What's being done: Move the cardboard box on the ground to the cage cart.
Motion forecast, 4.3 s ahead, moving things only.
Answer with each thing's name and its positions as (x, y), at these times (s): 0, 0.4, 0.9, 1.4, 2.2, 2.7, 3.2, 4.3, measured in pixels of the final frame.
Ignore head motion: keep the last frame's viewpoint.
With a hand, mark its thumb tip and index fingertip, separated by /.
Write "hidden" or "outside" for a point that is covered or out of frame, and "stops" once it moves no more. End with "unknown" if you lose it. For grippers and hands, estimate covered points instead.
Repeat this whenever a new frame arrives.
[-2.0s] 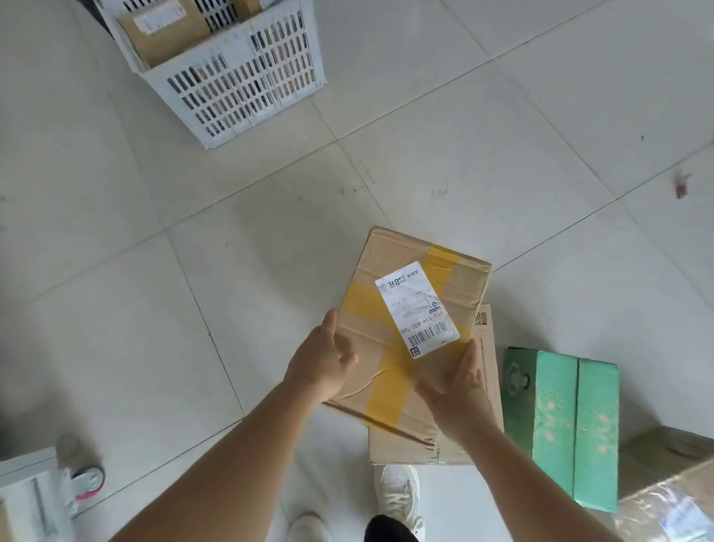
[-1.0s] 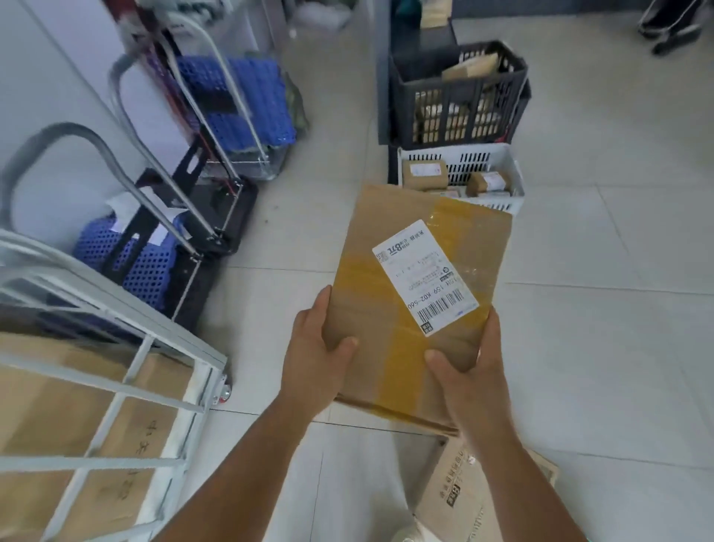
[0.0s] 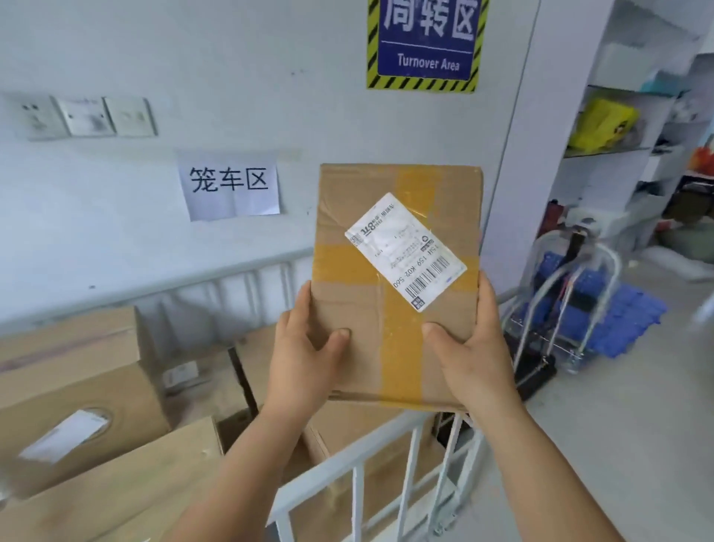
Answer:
cardboard box with yellow tape: (396, 285) (305, 304) (181, 382) (16, 491) outside (13, 519) stops
left hand: (343, 329)/(314, 278) (276, 344)/(254, 315) (149, 420)/(109, 411) outside (21, 510)/outside (210, 497)/(205, 432) outside outside
right hand: (428, 322)/(477, 267) (335, 319)/(359, 280) (222, 393)/(239, 355) (71, 502)/(111, 445) (71, 495)/(112, 438) (233, 491)/(270, 433) outside unknown

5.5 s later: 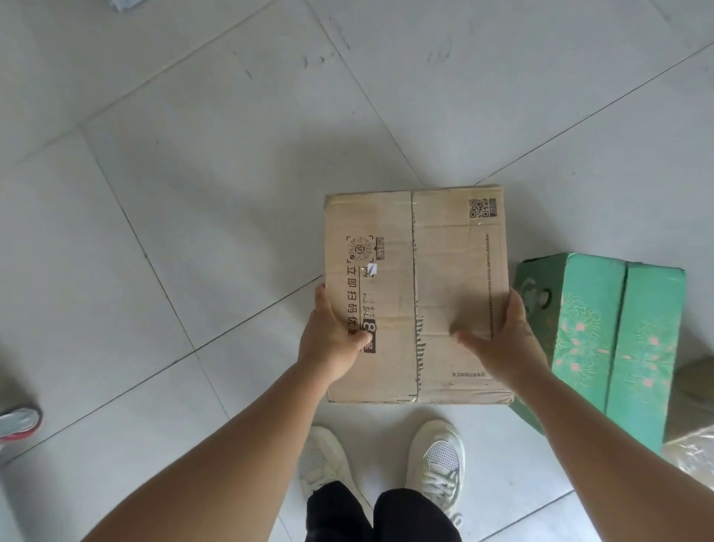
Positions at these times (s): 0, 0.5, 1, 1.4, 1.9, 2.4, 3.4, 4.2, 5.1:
SF Express cardboard box with black print: (416, 296) (388, 234) hidden hidden hidden hidden hidden hidden hidden
left hand: (364, 335)/(331, 290) (303, 328)/(250, 256) unknown
right hand: (452, 333)/(502, 292) (475, 295)/(556, 202) unknown

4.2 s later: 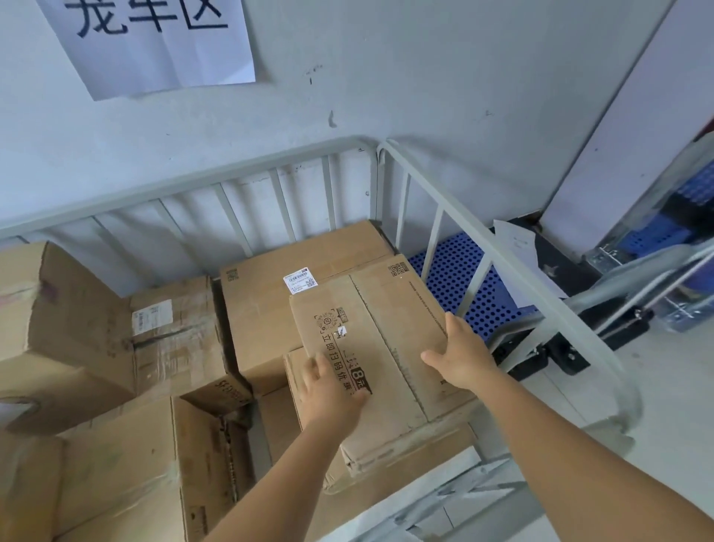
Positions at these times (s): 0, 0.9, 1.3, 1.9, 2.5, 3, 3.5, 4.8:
SF Express cardboard box with black print: (385, 358) (376, 442) stops
left hand: (364, 387)/(321, 353) outside unknown
right hand: (422, 349)/(450, 308) outside unknown

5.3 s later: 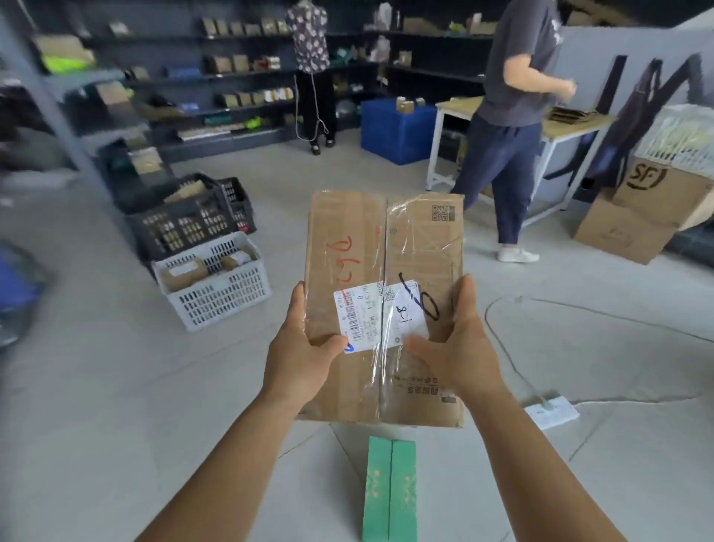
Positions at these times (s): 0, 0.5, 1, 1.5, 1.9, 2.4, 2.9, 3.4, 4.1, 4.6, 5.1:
clear-taped cardboard box with red handwriting: (383, 308) (61, 386) hidden hidden hidden hidden hidden hidden hidden hidden hidden
left hand: (342, 337)/(300, 277) outside unknown
right hand: (404, 341)/(451, 293) (81, 428)/(126, 297) unknown

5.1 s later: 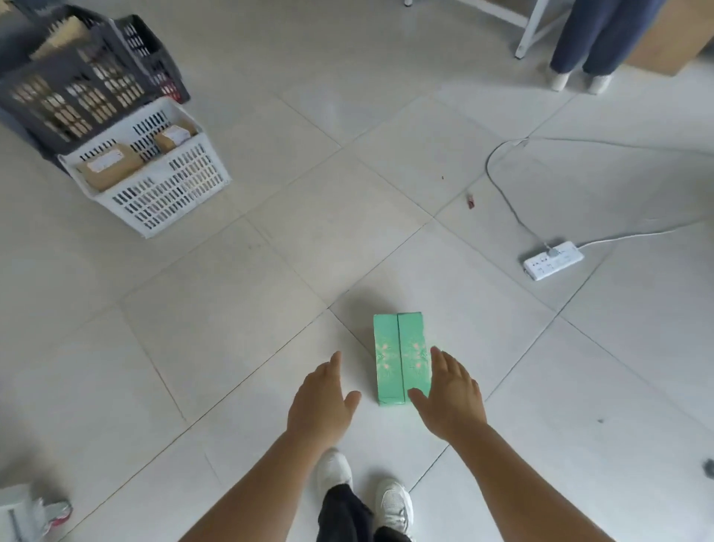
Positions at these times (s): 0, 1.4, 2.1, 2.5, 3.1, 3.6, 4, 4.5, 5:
green patterned box: (400, 358) (395, 340) (191, 241) outside hidden hidden hidden hidden hidden
left hand: (357, 384)/(336, 344) (384, 375)/(365, 343) (188, 329)/(111, 284) unknown
right hand: (410, 382)/(437, 340) (403, 374)/(428, 343) (230, 311)/(259, 208) outside unknown

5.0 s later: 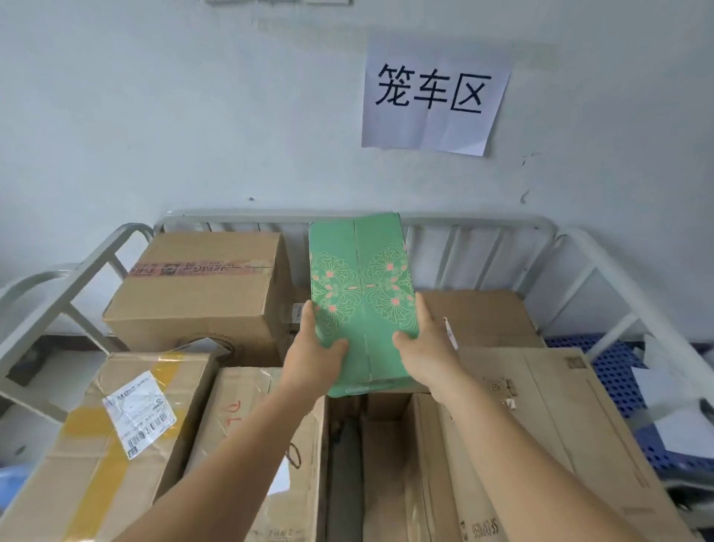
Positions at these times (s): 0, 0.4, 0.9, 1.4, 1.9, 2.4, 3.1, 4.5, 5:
SF Express cardboard box with black print: (552, 436) (552, 436) (552, 436) (552, 436) (552, 436) (540, 451) (510, 317) (497, 299) (497, 299)
green patterned box: (363, 300) (383, 312) (400, 309) (404, 313) stops
left hand: (341, 338)/(310, 295) (376, 345)/(346, 312) (403, 332)/(377, 301) (404, 332)/(379, 302) (454, 351)/(415, 326) (498, 425)/(459, 373) (475, 298)/(457, 265) (354, 311)/(333, 283) (226, 327)/(208, 305)
right hand: (402, 326)/(422, 286) (408, 347)/(436, 299) (418, 331)/(442, 298) (422, 332)/(444, 301) (453, 326)/(475, 299) (560, 418)/(617, 392) (531, 298)/(565, 274) (375, 309)/(386, 284) (271, 326)/(291, 302)

